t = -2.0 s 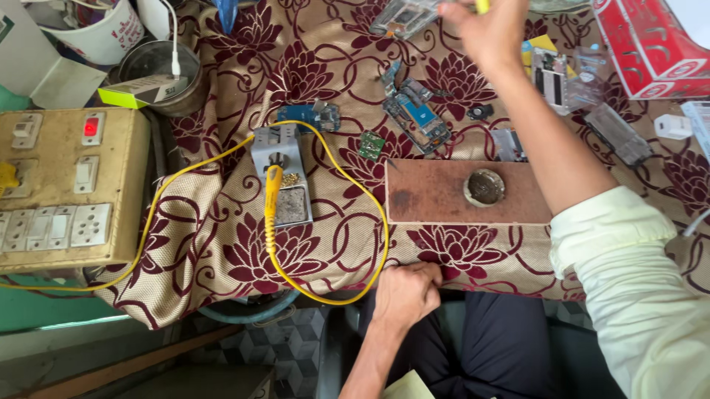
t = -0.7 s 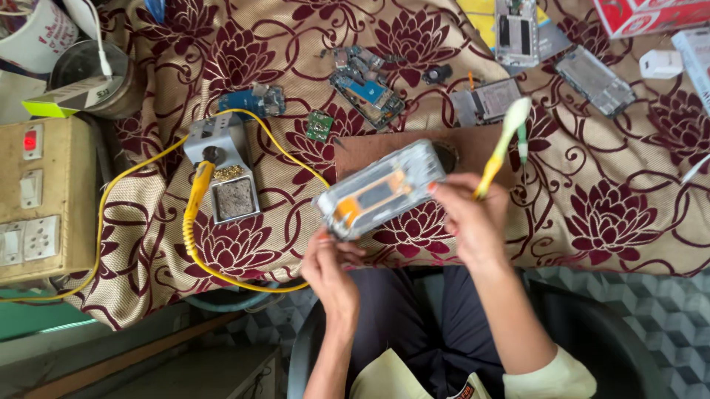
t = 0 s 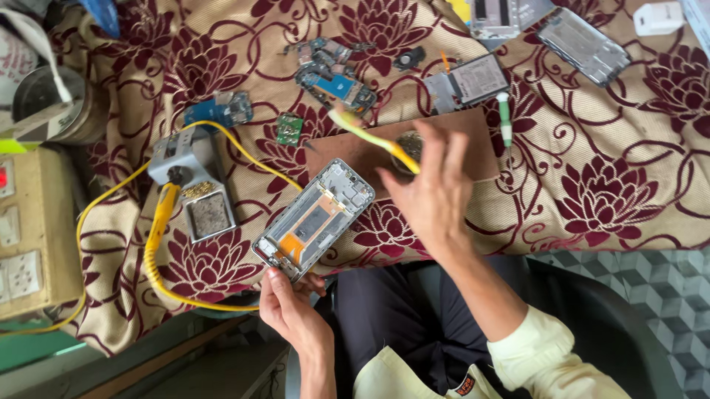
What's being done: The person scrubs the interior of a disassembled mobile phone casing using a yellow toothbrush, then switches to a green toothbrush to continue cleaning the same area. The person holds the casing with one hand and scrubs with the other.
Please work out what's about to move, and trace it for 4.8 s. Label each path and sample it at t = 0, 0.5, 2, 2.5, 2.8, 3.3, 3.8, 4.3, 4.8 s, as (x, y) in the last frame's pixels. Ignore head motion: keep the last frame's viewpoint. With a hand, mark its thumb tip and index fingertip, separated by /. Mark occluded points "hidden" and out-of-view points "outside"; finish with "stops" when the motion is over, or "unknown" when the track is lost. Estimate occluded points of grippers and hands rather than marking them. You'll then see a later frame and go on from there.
grey phone casing with orange flex cable: (314, 218) (331, 213) (335, 175) (334, 175) (333, 174) (331, 172) (334, 175) stops
yellow toothbrush with pale green head: (395, 150) (457, 191) (335, 222) (352, 199) (354, 192) (359, 167) (353, 198) (357, 227) (374, 198)
left hand: (271, 273)/(295, 266) (287, 253)/(310, 249) (343, 229)/(290, 204) (340, 229)/(289, 202) (340, 228)/(287, 202) (341, 225)/(287, 201) (346, 226)/(290, 204) stops
right hand: (388, 171)/(426, 128) (458, 199)/(465, 189) (369, 231)/(356, 220) (378, 221)/(372, 222) (380, 216)/(365, 203) (378, 204)/(367, 195) (386, 215)/(364, 189) (395, 236)/(372, 208) (407, 226)/(385, 198)

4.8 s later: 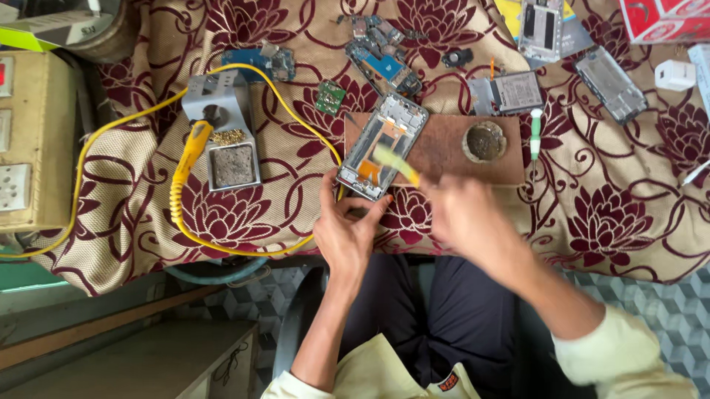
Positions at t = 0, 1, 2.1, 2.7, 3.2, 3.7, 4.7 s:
yellow toothbrush with pale green head: (413, 176) (480, 175) (412, 208) (393, 196) (419, 190) (383, 187) (403, 199)
right hand: (442, 208)/(424, 178) (474, 187)/(469, 208) (430, 216)/(418, 195) (415, 208)/(404, 198) (438, 200)/(423, 184) (397, 203)/(394, 186) (415, 211)/(409, 194)

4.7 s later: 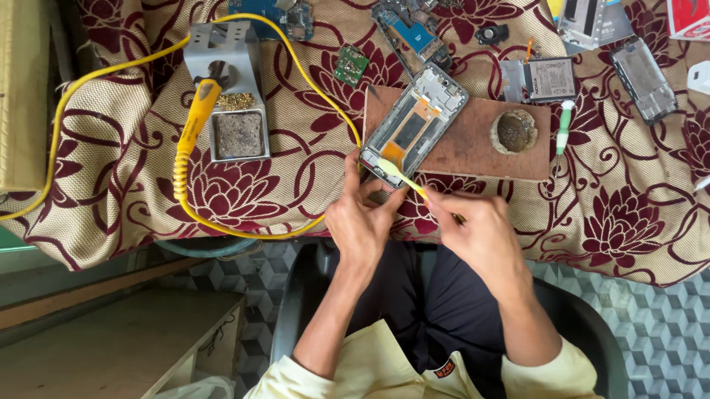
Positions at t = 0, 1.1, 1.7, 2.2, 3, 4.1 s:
grey phone casing with orange flex cable: (415, 124) (418, 123) (411, 122) (393, 124) (394, 126) (401, 124)
yellow toothbrush with pale green head: (420, 192) (448, 186) (467, 167) (426, 170) (419, 200) (406, 181)
left hand: (404, 190)/(355, 148) (405, 189)/(353, 148) (404, 188)/(352, 153) (408, 185)/(356, 177) stops
right hand: (433, 205)/(428, 186) (476, 203)/(459, 187) (485, 189)/(472, 178) (431, 201)/(428, 188) (427, 228)/(427, 200) (420, 205)/(422, 204)

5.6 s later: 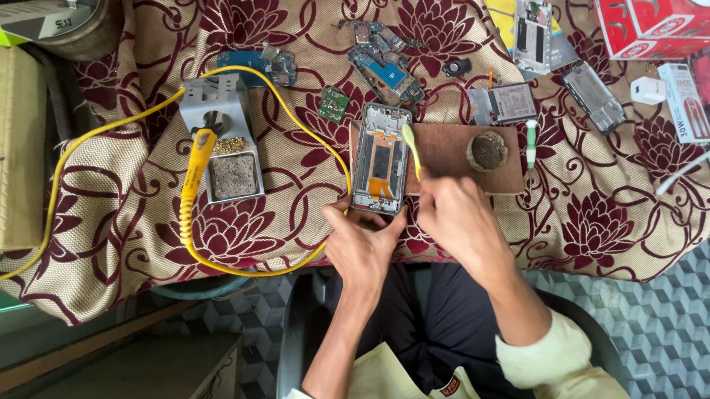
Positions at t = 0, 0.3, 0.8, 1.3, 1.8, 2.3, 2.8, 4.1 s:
grey phone casing with orange flex cable: (380, 158) (381, 156) (372, 180) (379, 183) stops
yellow toothbrush with pale green head: (417, 166) (413, 157) (427, 173) (436, 171) (437, 175) (395, 183) (404, 165) (435, 181)
left hand: (404, 208)/(347, 203) (405, 208)/(346, 203) (384, 216)/(327, 187) (393, 211)/(334, 189) stops
right hand: (430, 185)/(423, 182) (425, 177)/(421, 176) (444, 207)/(443, 207) (459, 192)/(447, 171) (450, 197)/(437, 175) (420, 205)/(411, 179) (410, 210)/(401, 187) (450, 200)/(432, 189)

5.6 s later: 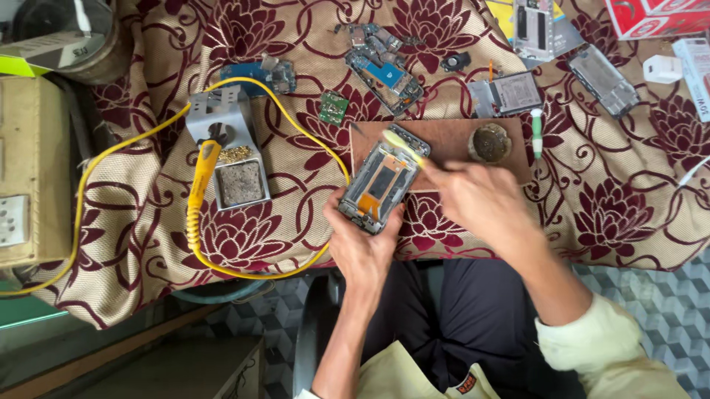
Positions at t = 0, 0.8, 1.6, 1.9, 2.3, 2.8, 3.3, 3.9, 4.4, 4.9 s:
yellow toothbrush with pale green head: (419, 162) (439, 156) (426, 193) (424, 196) (429, 164) (407, 177) (400, 177) (422, 147) (424, 163) (413, 174)
right hand: (449, 190)/(431, 158) (467, 192)/(450, 166) (444, 224)/(439, 206) (440, 221)/(436, 205) (445, 206)/(438, 174) (434, 188)/(417, 152) (429, 195)/(415, 162) (457, 184)/(435, 141) (447, 188)/(430, 177) (440, 183)/(421, 164)

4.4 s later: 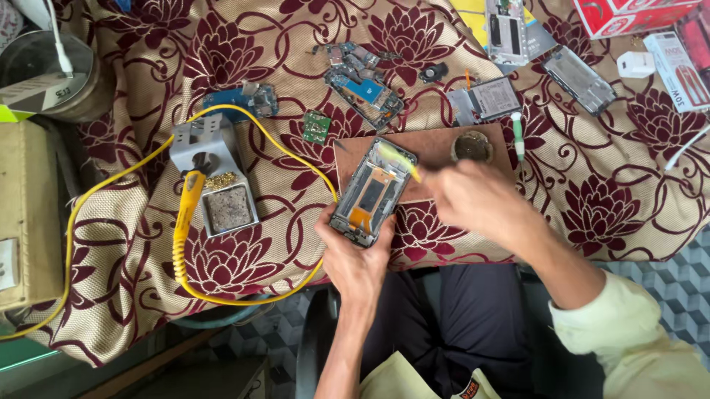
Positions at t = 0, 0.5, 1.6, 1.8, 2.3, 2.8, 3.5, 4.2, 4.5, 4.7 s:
yellow toothbrush with pale green head: (414, 173) (404, 185) (419, 157) (412, 156) (411, 153) (410, 157) (423, 165) (432, 160) (412, 160) (399, 188)
right hand: (438, 196)/(421, 186) (430, 191)/(410, 174) (443, 192)/(424, 183) (437, 186)/(414, 172) (439, 181)/(415, 160) (446, 191)/(427, 153) (451, 208)/(439, 177) (463, 193)/(442, 166) (441, 194)/(424, 166) (427, 205)/(410, 173)

